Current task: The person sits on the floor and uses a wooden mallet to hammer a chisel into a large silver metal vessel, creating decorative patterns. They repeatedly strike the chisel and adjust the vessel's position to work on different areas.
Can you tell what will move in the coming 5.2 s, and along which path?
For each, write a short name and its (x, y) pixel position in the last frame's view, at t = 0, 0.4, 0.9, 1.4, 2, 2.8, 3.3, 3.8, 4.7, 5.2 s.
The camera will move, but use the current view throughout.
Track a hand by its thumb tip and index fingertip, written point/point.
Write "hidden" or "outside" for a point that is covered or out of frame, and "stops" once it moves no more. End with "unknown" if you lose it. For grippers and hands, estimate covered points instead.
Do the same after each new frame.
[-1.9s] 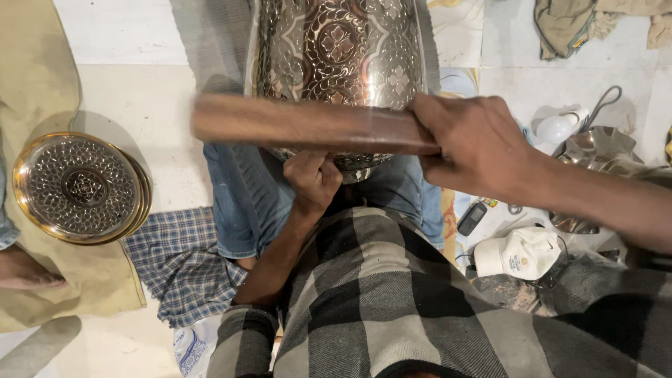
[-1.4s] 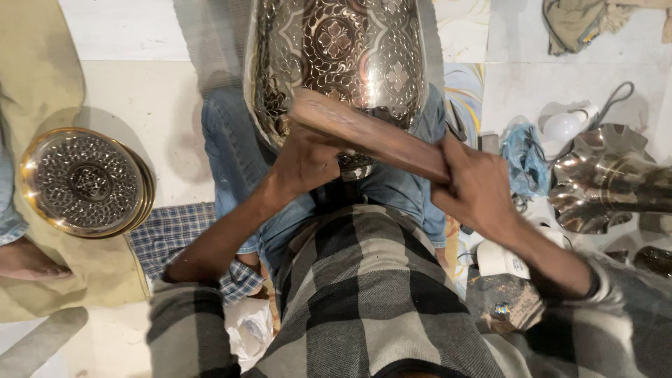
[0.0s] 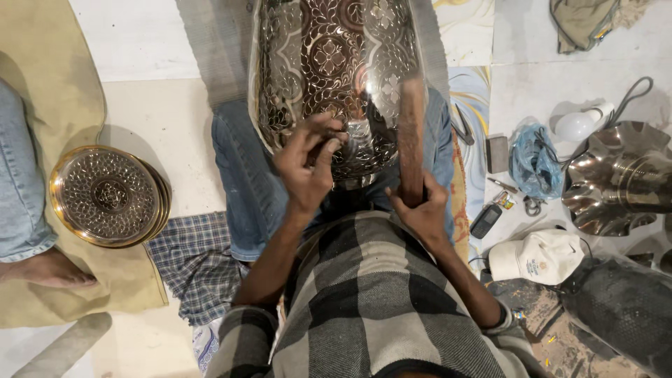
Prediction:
wooden mallet stick: (412, 145) (328, 112) (290, 140) (306, 108) (387, 87) (412, 174) (361, 92) (290, 115) (421, 137) (406, 178)
small metal chisel: (330, 131) (319, 145) (315, 163) (331, 142) (351, 137) (367, 124) (328, 136) (323, 156) (369, 141) (373, 145)
left hand: (332, 139)/(325, 116) (316, 144)/(314, 128) (323, 152)/(325, 138) (321, 139)/(335, 124) (339, 140)/(369, 130) (365, 120)/(385, 124) (326, 136)/(326, 119) (322, 141)/(328, 128) (352, 150)/(382, 137) (358, 141)/(378, 148)
right hand: (390, 190)/(407, 181) (396, 170)/(390, 131) (386, 130)/(363, 102) (432, 134)/(422, 114) (428, 157)/(436, 129) (397, 197)/(414, 198) (402, 160)/(403, 131) (402, 139)/(403, 106) (427, 186)/(436, 165) (397, 200)/(420, 187)

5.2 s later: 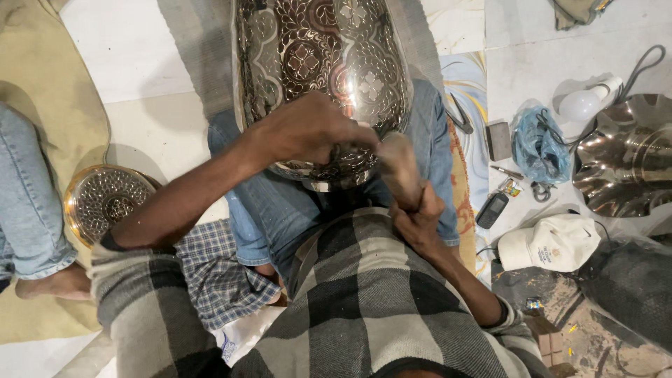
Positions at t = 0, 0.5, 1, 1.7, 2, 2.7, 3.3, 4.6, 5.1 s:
wooden mallet stick: (401, 173) (401, 162) (397, 140) (345, 109) (394, 97) (406, 174) (346, 130) (397, 132) (432, 186)
small metal chisel: (359, 144) (354, 131) (341, 124) (322, 143) (340, 141) (357, 158) hidden (351, 145) (360, 163)
left hand: (345, 141)/(364, 147) (330, 126)/(362, 135) (329, 130)/(351, 124) (314, 140)/(320, 118) (320, 143)/(347, 125) (340, 157)/(364, 156) (310, 155)/(320, 134) (331, 151)/(360, 141) (344, 147)/(373, 158)
right hand: (394, 196)/(416, 181) (404, 190)/(418, 183) (396, 190)/(408, 181) (381, 169)/(386, 149) (419, 167)/(425, 149) (407, 200)/(422, 195) (436, 162)/(438, 138) (426, 187)/(432, 163) (405, 203)/(420, 195)

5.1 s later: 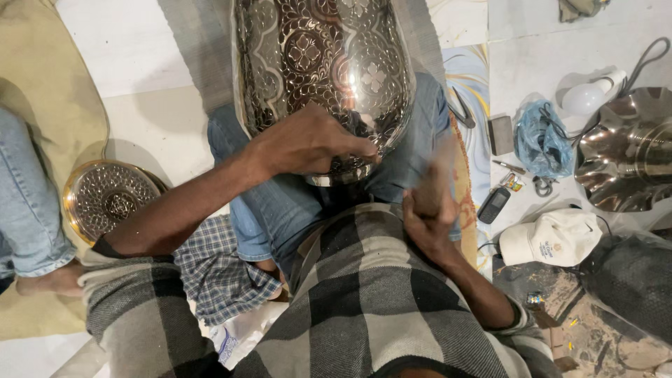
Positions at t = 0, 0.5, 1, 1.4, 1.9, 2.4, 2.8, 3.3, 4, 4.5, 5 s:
wooden mallet stick: (435, 181) (439, 208) (422, 171) (385, 127) (321, 147) (370, 156) (417, 156) (460, 156) (461, 147) (459, 160) (457, 176)
small metal chisel: (362, 158) (359, 165) (363, 161) (333, 148) (308, 168) (321, 148) (333, 129) (215, 177) hidden hidden hidden
left hand: (346, 141)/(376, 152) (341, 147)/(375, 158) (348, 148)/(374, 155) (316, 157)/(336, 138) (311, 160)/(315, 149) (331, 155)/(350, 138) (328, 116)/(352, 117) (227, 168)/(215, 163) (245, 36)/(271, 39) (258, 51)/(279, 51) (261, 48)/(283, 45)
right hand: (407, 198)/(422, 189) (407, 191)/(416, 194) (408, 197)/(418, 192) (436, 177)/(444, 153) (424, 164)/(421, 141) (425, 178)/(425, 143) (422, 189)/(435, 179) (454, 187)/(467, 173) (449, 167)/(478, 148) (416, 34)/(416, 20) (423, 22)/(405, 12)

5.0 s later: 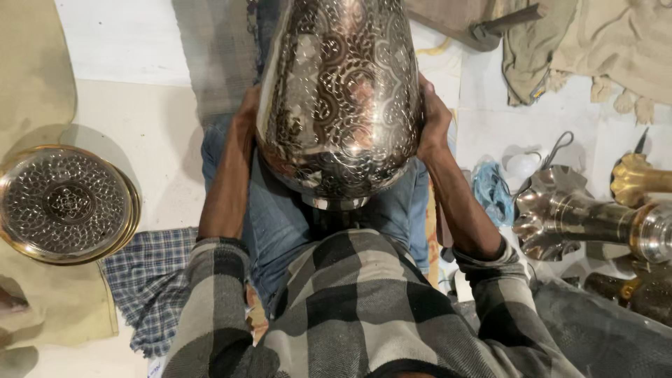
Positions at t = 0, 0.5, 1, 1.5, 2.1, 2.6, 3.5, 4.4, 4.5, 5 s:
wooden mallet stick: (444, 220) (444, 220) (444, 220) (444, 220) (444, 220) (444, 220) (444, 220) (444, 194) (443, 195) (475, 165)
small metal chisel: hidden hidden hidden hidden hidden hidden hidden (242, 183) (266, 185) (325, 158)
large engraved silver vase: (339, 94) (347, 94) (345, 94) (345, 101) (341, 110) (350, 102) (352, 103) (345, 107) stops
left hand: (276, 69)/(296, 72) (267, 61)/(268, 72) (262, 69)/(285, 76) (274, 70)/(287, 69) (261, 72)/(283, 77) (265, 78)/(281, 76) (265, 52)/(292, 61) (252, 177)/(242, 166) (274, 182)/(272, 174) (331, 157)/(326, 139)
right hand: (431, 82)/(414, 70) (417, 78)/(395, 71) (429, 106)/(406, 97) (438, 104)/(414, 93) (334, 228)/(350, 197) (331, 228)/(349, 191) (337, 215)/(333, 206) (436, 209)/(451, 208) (436, 209)/(447, 210) (429, 214)/(438, 207)

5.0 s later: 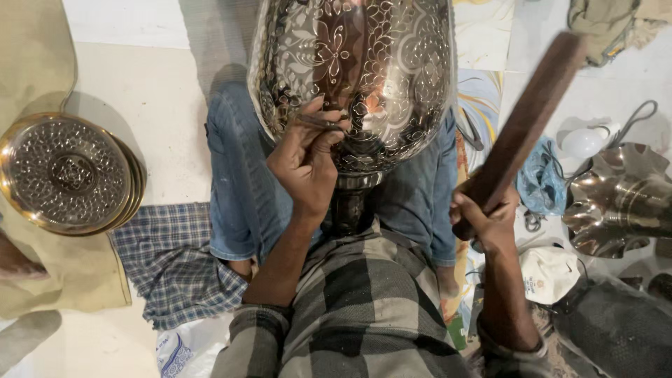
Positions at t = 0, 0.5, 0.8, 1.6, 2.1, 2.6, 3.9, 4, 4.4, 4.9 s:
wooden mallet stick: (520, 134) (299, 69) (310, 65) (317, 67) (327, 111) (322, 90) (431, 135) (401, 110) (360, 135) (302, 109)
small metal chisel: (321, 124) (329, 126) (340, 127) (337, 129) (337, 147) (347, 140) (336, 132) (337, 133) (315, 162) (313, 154)
left hand: (330, 123)/(322, 100) (322, 134)/(321, 105) (332, 131)/(333, 106) (328, 134)/(326, 110) (330, 138)/(339, 121) (332, 143)/(354, 114) (331, 127)/(338, 110) (326, 129)/(342, 109) (318, 149)/(334, 128) (318, 138)/(322, 125)
right hand: (456, 198)/(467, 190) (433, 169)/(414, 103) (474, 143)/(459, 113) (454, 151)/(442, 107) (453, 142)/(439, 99) (473, 160)/(466, 135) (409, 196)/(430, 189) (414, 182)/(429, 167) (471, 172)/(465, 133) (432, 146)/(429, 115)

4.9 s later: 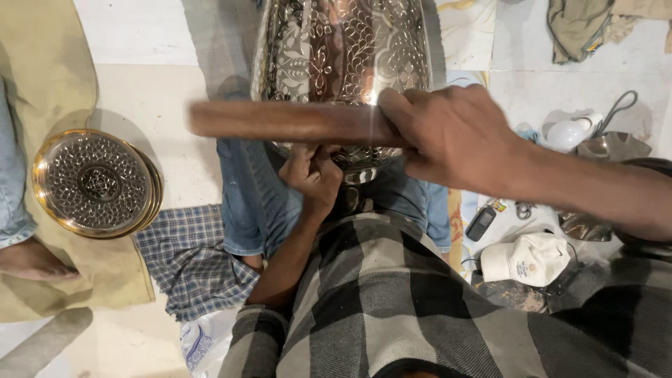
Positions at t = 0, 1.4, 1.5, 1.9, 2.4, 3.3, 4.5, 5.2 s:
wooden mallet stick: (304, 123) (276, 115) (325, 131) (360, 128) (412, 187) (358, 108) (378, 94) (401, 162)
small metal chisel: (315, 158) (325, 159) (326, 161) (348, 162) (373, 163) (333, 138) (355, 135) (367, 149)
left hand: (318, 143)/(321, 132) (337, 146)/(337, 137) (328, 145)/(342, 133) (341, 154)/(370, 139) (356, 146)/(384, 159) (328, 138)/(331, 124) (338, 139)/(367, 120) (357, 164)/(381, 156)
right hand: (415, 148)/(411, 123) (424, 139)/(416, 128) (433, 145)/(422, 132) (437, 175)/(440, 148) (397, 205)/(413, 194) (408, 170)/(413, 138) (442, 172)/(447, 137) (402, 199)/(419, 189)

